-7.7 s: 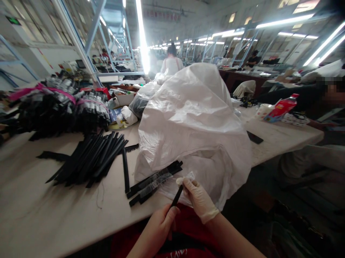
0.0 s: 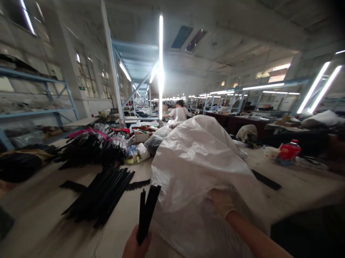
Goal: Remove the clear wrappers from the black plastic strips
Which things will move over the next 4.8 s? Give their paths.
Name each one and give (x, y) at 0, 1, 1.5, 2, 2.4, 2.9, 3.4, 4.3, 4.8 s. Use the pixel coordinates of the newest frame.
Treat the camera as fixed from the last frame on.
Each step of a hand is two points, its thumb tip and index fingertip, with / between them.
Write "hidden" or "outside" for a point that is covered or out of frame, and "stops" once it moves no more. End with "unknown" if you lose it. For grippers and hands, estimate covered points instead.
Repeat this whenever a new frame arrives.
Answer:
bunch of black plastic strips: (147, 214) (166, 232) (172, 242) outside (166, 251) outside outside outside outside
black strip with clear wrapper: hidden hidden (193, 240) outside (185, 250) outside outside (137, 242) (137, 242)
left hand: (150, 231)/(148, 232) (175, 251)/(170, 255) outside outside outside outside outside outside unknown
right hand: (215, 198)/(215, 198) (220, 211)/(221, 213) (204, 234)/(208, 245) (197, 230)/(196, 239) outside (176, 251)/outside unknown

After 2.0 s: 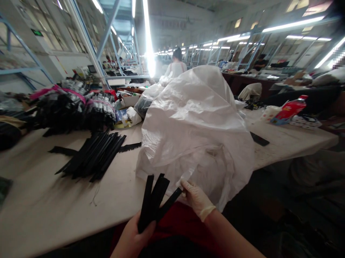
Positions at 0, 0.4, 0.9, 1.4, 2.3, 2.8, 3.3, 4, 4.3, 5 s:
bunch of black plastic strips: (153, 202) (153, 196) (138, 206) (145, 205) (148, 208) (146, 214) (144, 220) (128, 224) (132, 214) (110, 198)
black strip with clear wrapper: (168, 204) (165, 198) (155, 211) (160, 205) (115, 196) stops
black strip with clear wrapper: hidden hidden hidden hidden hidden hidden (156, 217) (155, 213) (148, 203) hidden
left hand: (153, 221)/(155, 214) (155, 212)/(157, 209) (144, 217)/(146, 212) (142, 218)/(143, 216) (148, 226)/(149, 215) unknown
right hand: (181, 179)/(181, 185) (161, 203)/(162, 211) (160, 196)/(154, 207) unknown

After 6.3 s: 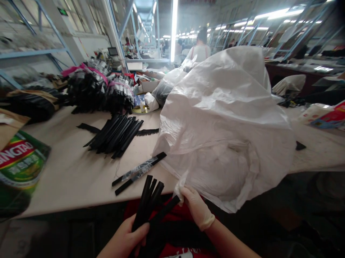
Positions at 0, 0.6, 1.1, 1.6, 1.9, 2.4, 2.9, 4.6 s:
bunch of black plastic strips: (147, 206) (143, 212) (147, 211) (146, 209) (154, 205) (154, 189) (145, 192) (128, 169)
black strip with clear wrapper: (163, 212) (160, 220) (163, 218) (164, 217) (169, 205) (176, 188) (169, 197) (110, 187)
left hand: (154, 224)/(147, 230) (149, 232)/(144, 240) (151, 232)/(148, 237) (151, 228)/(148, 235) (155, 217)/(157, 218) (156, 200)/(159, 198) (157, 205)/(158, 199) (120, 177)/(122, 170)
right hand: (179, 188)/(179, 198) (177, 188)/(179, 194) (176, 194)/(176, 194) (177, 194)/(178, 198) (170, 200)/(168, 205) (161, 200)/(160, 207) (185, 177)/(170, 181) (191, 165)/(194, 170)

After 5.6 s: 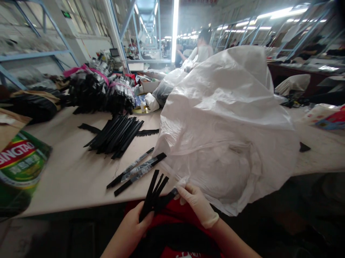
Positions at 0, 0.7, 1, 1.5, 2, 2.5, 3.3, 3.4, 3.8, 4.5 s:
bunch of black plastic strips: (153, 196) (148, 192) (140, 185) (127, 169) (162, 189) (168, 181) (156, 180) (163, 191) (167, 198) (149, 197)
black strip with clear wrapper: (164, 201) (173, 193) (164, 183) (114, 179) (127, 171) stops
left hand: (157, 210)/(159, 202) (159, 199)/(160, 199) (147, 191)/(146, 195) (119, 177)/(122, 170) (164, 194)/(166, 192) (166, 189)/(170, 185) (160, 191)/(161, 192) (163, 200)/(164, 206) (169, 208)/(170, 213) (162, 205)/(162, 204)

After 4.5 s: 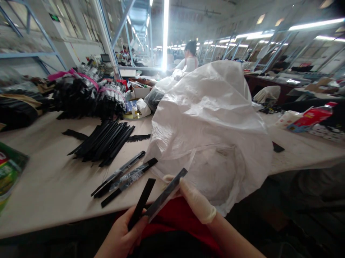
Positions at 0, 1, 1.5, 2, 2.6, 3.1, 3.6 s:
bunch of black plastic strips: (140, 206) (121, 176) (126, 187) (148, 210) (155, 199) (138, 209) (149, 205)
black strip with clear wrapper: (163, 198) (101, 192) (119, 171) stops
black strip with clear wrapper: hidden hidden hidden (158, 207) (164, 199) (160, 197) (163, 197)
left hand: (153, 213)/(153, 212) (110, 184)/(114, 173) (128, 196)/(128, 193) (155, 219)/(153, 231) (158, 211)/(161, 219) (149, 209)/(152, 207) (153, 210)/(155, 208)
right hand: (169, 184)/(160, 187) (180, 171)/(185, 176) (184, 178)/(187, 182) (174, 184)/(174, 189) (166, 196)/(164, 199) (167, 189)/(156, 192) unknown

